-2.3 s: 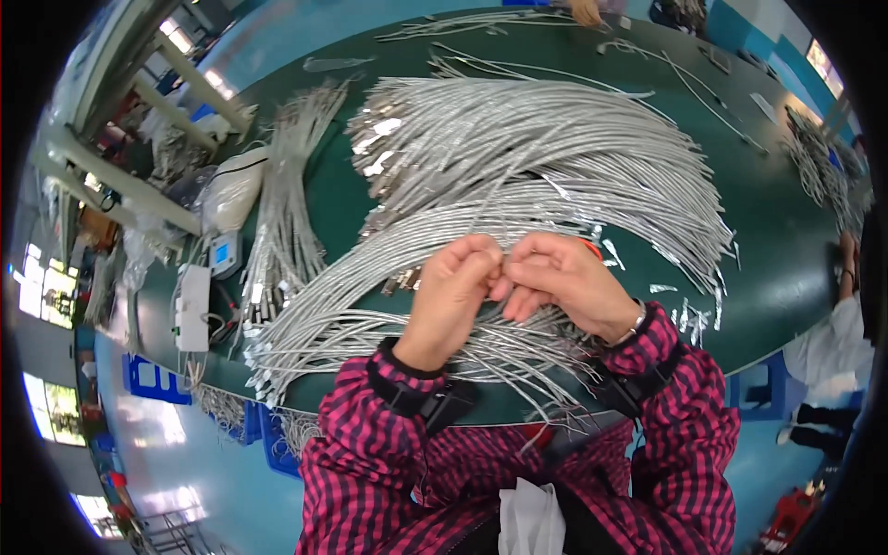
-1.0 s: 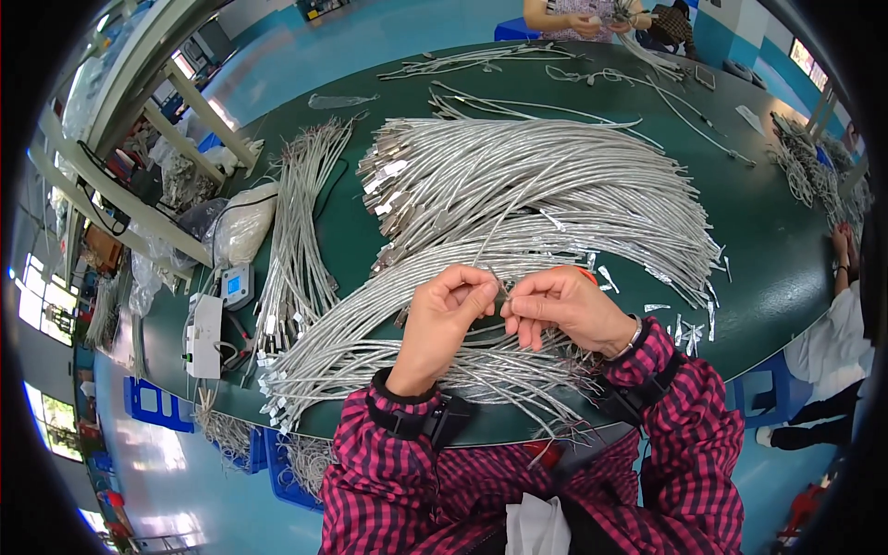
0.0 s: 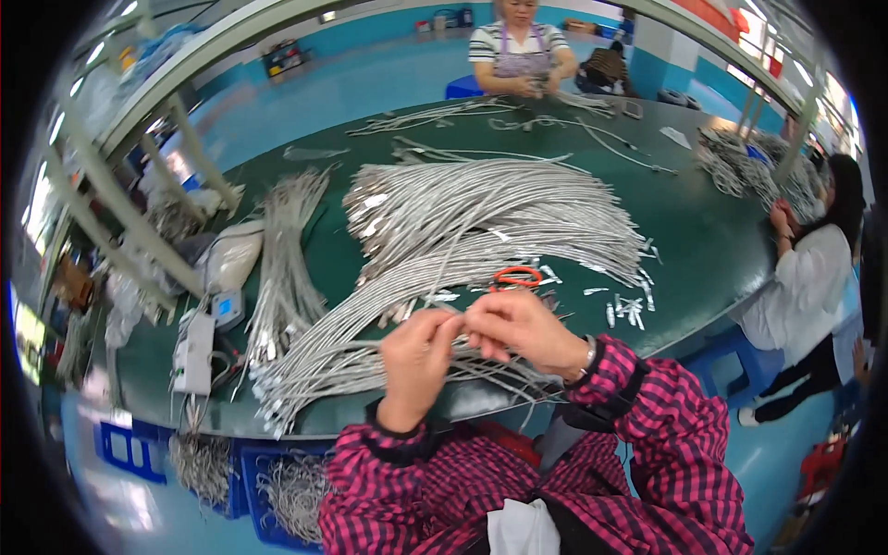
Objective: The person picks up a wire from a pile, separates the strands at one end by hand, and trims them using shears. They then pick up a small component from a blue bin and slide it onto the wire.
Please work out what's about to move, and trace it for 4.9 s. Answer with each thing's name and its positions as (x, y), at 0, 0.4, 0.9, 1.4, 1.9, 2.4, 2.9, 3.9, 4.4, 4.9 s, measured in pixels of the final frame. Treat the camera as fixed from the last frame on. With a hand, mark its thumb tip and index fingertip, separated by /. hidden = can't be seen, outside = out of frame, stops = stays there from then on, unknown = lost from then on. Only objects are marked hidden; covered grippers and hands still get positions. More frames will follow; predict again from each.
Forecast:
grey braided wire: (462, 323) (444, 334) (445, 334) (495, 292) (500, 272) (477, 281) (455, 278) (476, 278) (472, 275) (465, 277)
left hand: (450, 325)/(452, 322) (417, 342)/(418, 329) (439, 336)/(436, 326) (491, 298)/(490, 295) (495, 279)/(498, 278) (465, 282)/(465, 282) (453, 282)/(456, 279) (470, 282)/(470, 283) (466, 278)/(465, 279) (464, 280)/(462, 283)
right hand: (466, 325)/(461, 341) (467, 332)/(463, 344) (456, 338)/(448, 342) (506, 289)/(500, 293) (515, 269)/(503, 274) (509, 266)/(500, 263) (467, 270)/(457, 286) (481, 277)/(478, 283) (478, 272)/(477, 279) (480, 268)/(476, 278)

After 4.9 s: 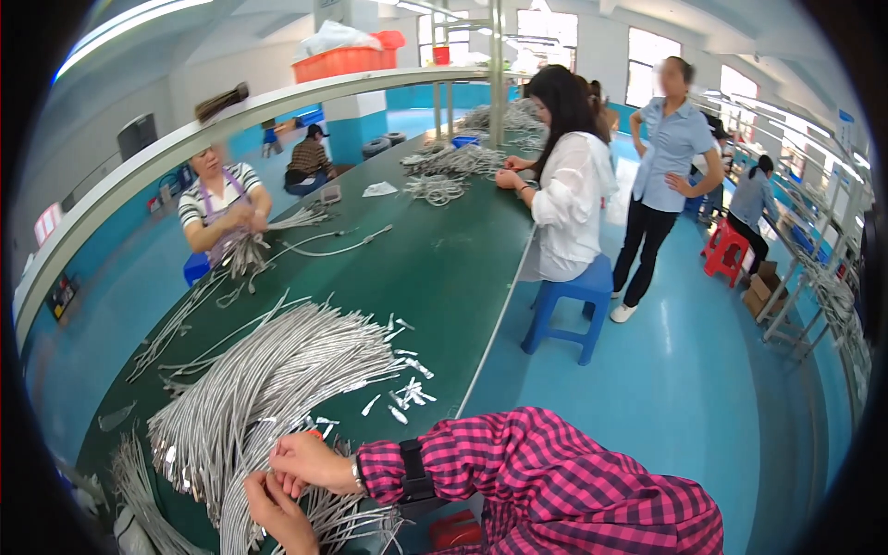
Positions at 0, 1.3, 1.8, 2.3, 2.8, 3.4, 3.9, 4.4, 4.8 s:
orange-handled shears: (314, 436) (314, 436) (314, 436) (314, 436) (311, 454) (306, 450) (311, 325) (312, 466) (306, 469)
right hand: (272, 457)/(278, 465) (281, 465)/(282, 464) (286, 459)/(285, 460) (302, 428)/(300, 428) (320, 450)/(310, 439) (315, 452)/(313, 436) (296, 320)/(303, 326) (305, 473)/(316, 472) (298, 475)/(311, 473)

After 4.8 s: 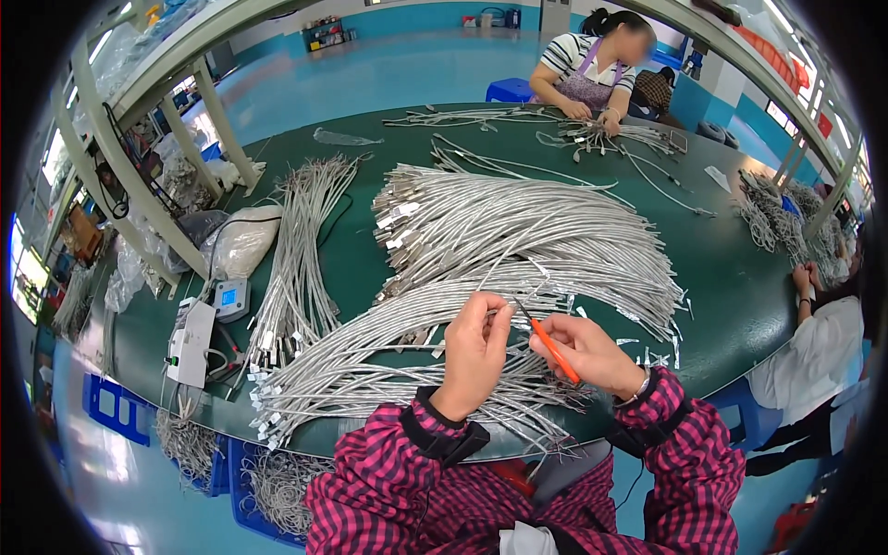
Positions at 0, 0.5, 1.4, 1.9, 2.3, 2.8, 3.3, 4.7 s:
orange-handled shears: (547, 343) (546, 340) (547, 340) (551, 327) (586, 312) stops
right hand: (534, 341)/(538, 347) (531, 339)/(536, 347) (531, 341)/(535, 337) (545, 331)/(555, 319) (529, 315)/(537, 304) (514, 303)/(509, 310) (511, 301)/(507, 306) (523, 318)/(521, 328)

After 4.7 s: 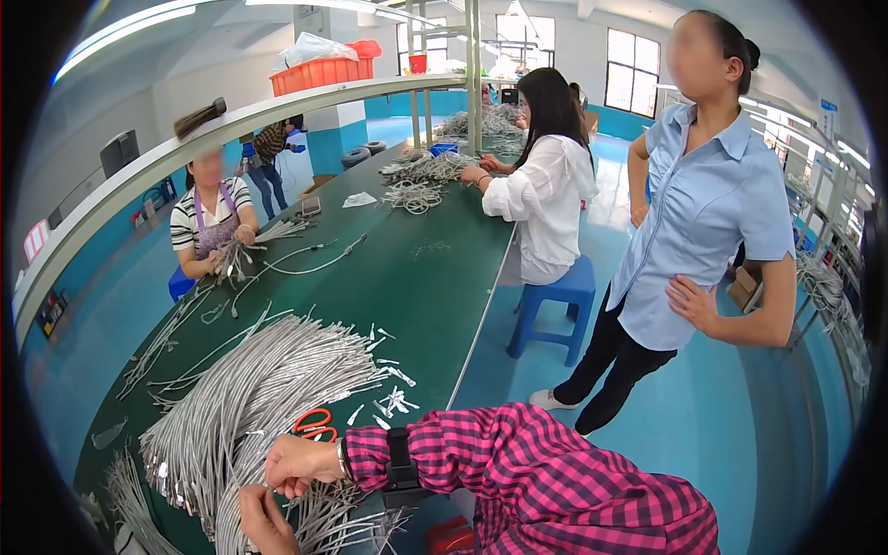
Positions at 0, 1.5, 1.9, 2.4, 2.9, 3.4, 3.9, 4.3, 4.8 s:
left hand: (266, 496)/(265, 499) (257, 488)/(262, 490) (267, 486)/(269, 487) (267, 491)/(268, 492) (260, 491)/(264, 496) (253, 493)/(260, 497) (255, 501)/(261, 506) (247, 491)/(246, 487) (261, 499)/(259, 492)
right hand: (270, 482)/(276, 488) (320, 390)/(313, 384) (292, 457)/(285, 449) (269, 479)/(273, 481) (265, 487)/(269, 488) (255, 484)/(259, 489) (256, 483)/(260, 488) (260, 475)/(262, 486) (269, 493)/(268, 499)

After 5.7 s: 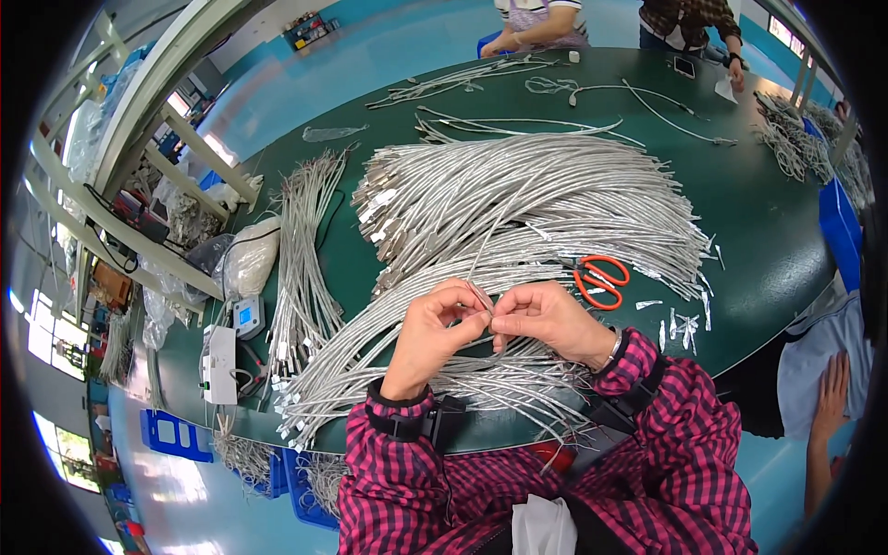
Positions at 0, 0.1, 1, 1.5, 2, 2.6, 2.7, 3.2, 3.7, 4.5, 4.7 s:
grey braided wire: (490, 314) (487, 314) (472, 302) hidden hidden hidden hidden hidden hidden (492, 293) (502, 291)
left hand: (484, 321)/(485, 318) (482, 322)/(484, 319) (472, 306)/(469, 305) (455, 267)/(453, 275) (833, 271)/(843, 257) (840, 254)/(836, 241) (844, 263)/(841, 250) (842, 269)/(842, 256) (801, 198)/(797, 198) (424, 287)/(432, 286) (403, 284)/(412, 285)
right hand: (499, 322)/(495, 327) (496, 324)/(492, 328) (473, 316)/(478, 322) (464, 308)/(466, 322) (748, 427)/(757, 415) (792, 417)/(801, 391) (795, 418)/(803, 391) (834, 237)/(836, 245) (678, 211)/(684, 212) (496, 294)/(490, 298) (504, 300)/(498, 301)

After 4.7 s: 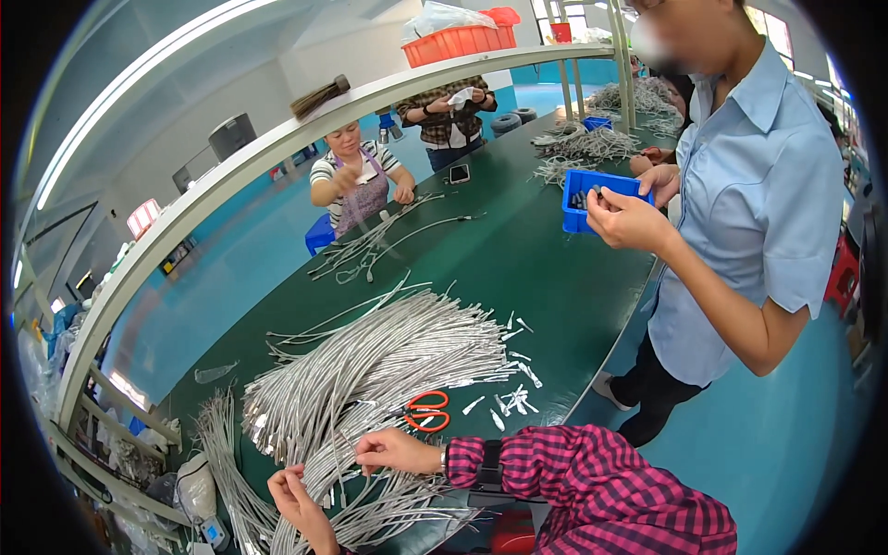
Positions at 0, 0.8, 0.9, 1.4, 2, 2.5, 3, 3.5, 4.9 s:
grey braided wire: (357, 455) (366, 458) (366, 460) (360, 468) (352, 468) (354, 471) (355, 472) (350, 481) (426, 536)
left hand: (288, 475)/(295, 474) (358, 465)/(360, 450) (361, 467)/(360, 452) (362, 476)/(353, 462) (352, 473)/(349, 472) (355, 475)/(351, 477) (353, 477)/(348, 478) (350, 488)/(347, 491) (419, 544)/(420, 536)
right hand: (359, 460)/(359, 462) (373, 459)/(367, 463) (373, 461)/(369, 465) (368, 468)/(366, 466) (362, 474)/(363, 476) (362, 474)/(365, 474) (365, 474)/(368, 474) (361, 482)/(363, 481) (412, 424)/(406, 416)

